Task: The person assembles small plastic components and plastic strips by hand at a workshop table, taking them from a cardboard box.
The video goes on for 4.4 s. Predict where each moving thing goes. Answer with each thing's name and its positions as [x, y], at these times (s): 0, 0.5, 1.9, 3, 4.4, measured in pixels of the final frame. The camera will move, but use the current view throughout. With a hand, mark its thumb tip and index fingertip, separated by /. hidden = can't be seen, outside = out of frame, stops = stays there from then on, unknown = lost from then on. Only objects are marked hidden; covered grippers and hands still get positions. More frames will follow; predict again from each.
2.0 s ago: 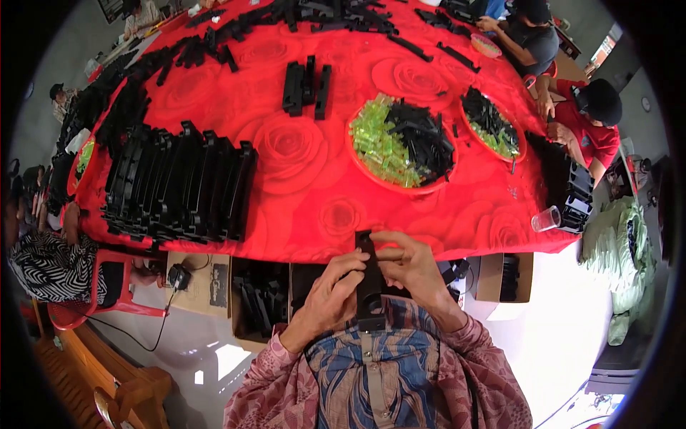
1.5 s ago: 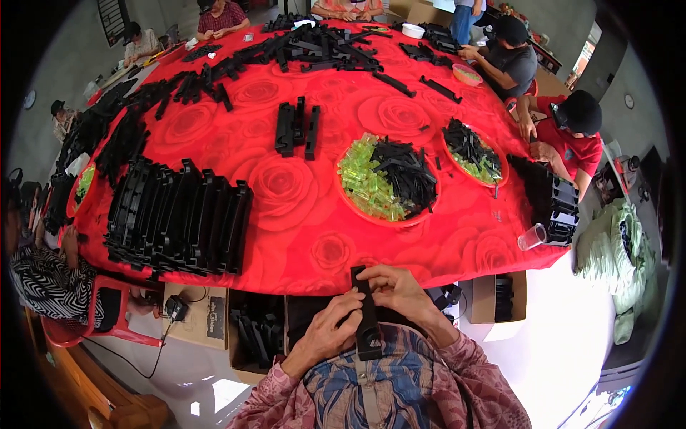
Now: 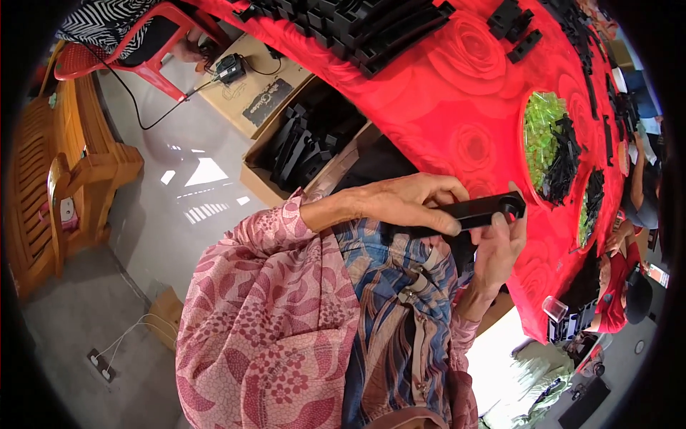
long black plastic housing: [472, 212] [254, 128] hidden hidden hidden
long black plastic housing: [524, 46] [524, 46] [524, 46] [524, 84] [449, 194]
left hand: [453, 231]/[466, 213] [263, 145]/[262, 135] [508, 119]/[506, 107] [496, 95]/[498, 85] [448, 177]/[455, 186]
right hand: [493, 218]/[509, 186] [441, 218]/[447, 198] [430, 225]/[438, 208] [432, 226]/[441, 214] [545, 211]/[553, 202]

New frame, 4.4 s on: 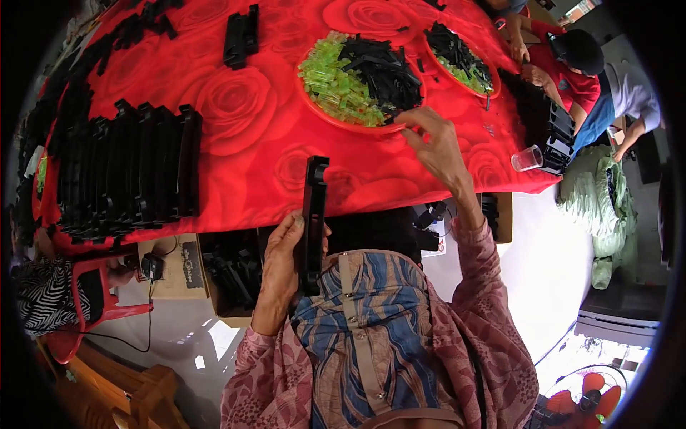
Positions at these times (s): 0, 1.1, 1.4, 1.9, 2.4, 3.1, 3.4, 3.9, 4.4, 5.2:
long black plastic housing: [313, 225] [302, 220] [307, 213] [328, 204] [319, 214] [313, 199] [311, 196] [313, 198] [312, 198] [318, 201]
small translucent green plastic piece: hidden hidden hidden hidden [334, 203] [325, 208] [320, 213] hidden hidden hidden
left hand: [298, 217]/[316, 211] [289, 215]/[307, 210] [294, 208]/[309, 202] [315, 209]/[328, 193] [321, 234]/[322, 217] [327, 227]/[316, 210] [323, 224]/[314, 211] [323, 227]/[314, 213] [323, 225]/[316, 214] [327, 230]/[317, 218]
right hand: [408, 129]/[406, 114] [350, 122]/[352, 119] [346, 116]/[344, 110] [370, 111]/[372, 97] [339, 199]/[340, 189] [331, 203]/[332, 196] [330, 206]/[331, 199] [332, 209]/[330, 201] [331, 212]/[329, 203] [333, 218]/[332, 210]

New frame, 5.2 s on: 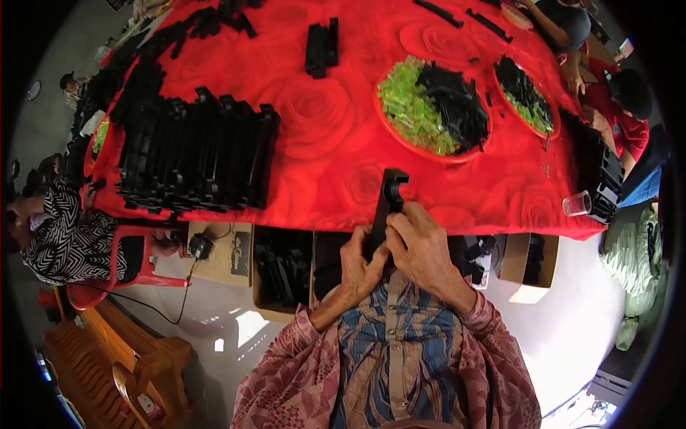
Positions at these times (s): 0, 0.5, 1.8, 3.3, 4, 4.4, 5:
long black plastic housing: [383, 214] [381, 210] [386, 214] [379, 236] [339, 223] [336, 232] [336, 240]
left hand: [385, 243]/[378, 231] [378, 237]/[376, 228] [383, 236]/[377, 225] [368, 232]/[355, 197] [317, 186]/[320, 171] [313, 196]/[319, 185] [322, 212]/[319, 195]
right hand: [394, 232]/[395, 225] [393, 219]/[394, 214] [392, 218]/[399, 209] [403, 247]/[393, 230] [354, 250]/[350, 239] [350, 257]/[359, 253] [348, 262]/[359, 255]

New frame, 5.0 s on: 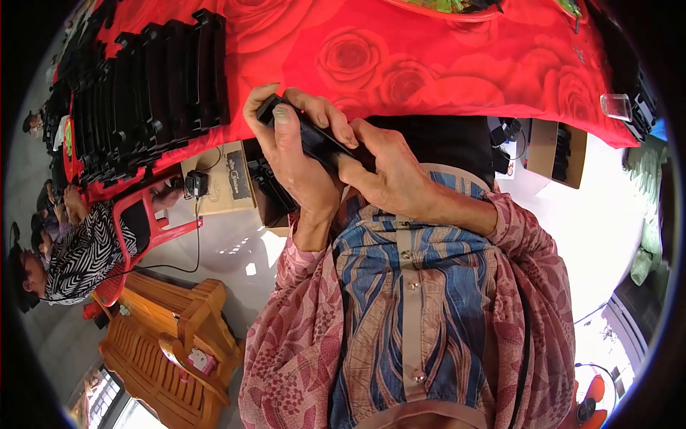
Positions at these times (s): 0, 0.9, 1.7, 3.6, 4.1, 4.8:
long black plastic housing: [314, 140] [310, 141] [314, 144] [316, 126] [342, 113] [368, 121]
small black plastic strip: hidden hidden hidden hidden [413, 18] [392, 96]
left hand: [277, 108]/[276, 87] [264, 109]/[272, 93] [270, 110]/[267, 96] [287, 101]/[304, 90] [318, 97]/[326, 76] [346, 113]/[382, 114]
right hand: [339, 166]/[354, 153] [346, 172]/[354, 157] [334, 165]/[347, 151] outside [435, 4]/outside [412, 84]/[406, 81]

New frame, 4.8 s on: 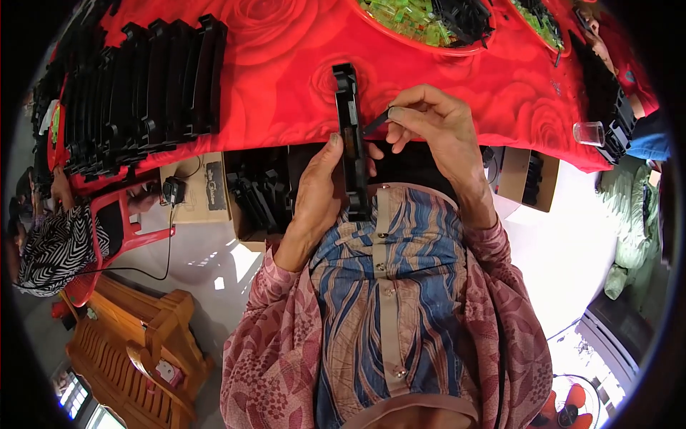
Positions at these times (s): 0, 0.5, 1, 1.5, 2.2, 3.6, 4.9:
small black plastic strip: [377, 121] [379, 121] [357, 138] [350, 144] hidden [373, 154] [357, 160]
left hand: [333, 133]/[365, 137] [336, 145]/[360, 138] [330, 148]/[352, 139] [330, 149]/[350, 141] [329, 150]/[355, 139] [308, 169]/[345, 121] [345, 174]/[355, 150]
right hand: [397, 111]/[391, 108] [397, 115]/[395, 110] [367, 138]/[368, 136] [356, 136]/[361, 134] [362, 141]/[365, 139] [380, 134]/[378, 133] [372, 149]/[375, 144]

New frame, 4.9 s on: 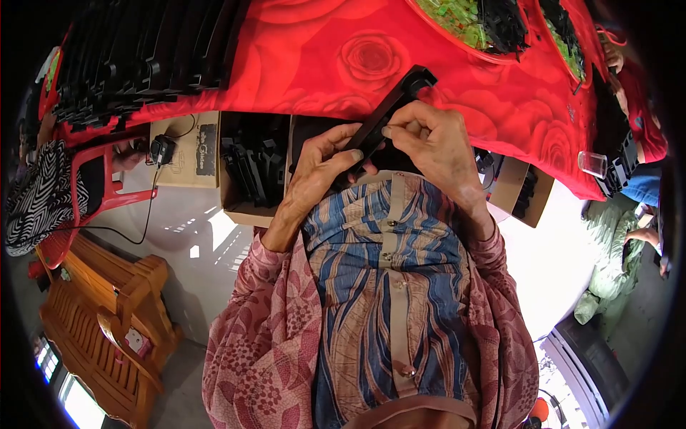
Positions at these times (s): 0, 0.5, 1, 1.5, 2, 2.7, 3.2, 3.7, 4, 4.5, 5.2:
long black plastic housing: [375, 125] [375, 127] [376, 119] [379, 113] [386, 117] [382, 151] [371, 165] [371, 172] [372, 174] [375, 171] [366, 164]
left hand: [357, 155]/[370, 132] [356, 161]/[368, 134] [364, 142]/[362, 132] [364, 140]/[357, 131] [367, 138]/[363, 133] [367, 162]/[353, 155] [358, 170]/[354, 164] [357, 181]/[354, 164] [358, 184]/[358, 170] [362, 179]/[358, 166] [360, 176]/[350, 167]

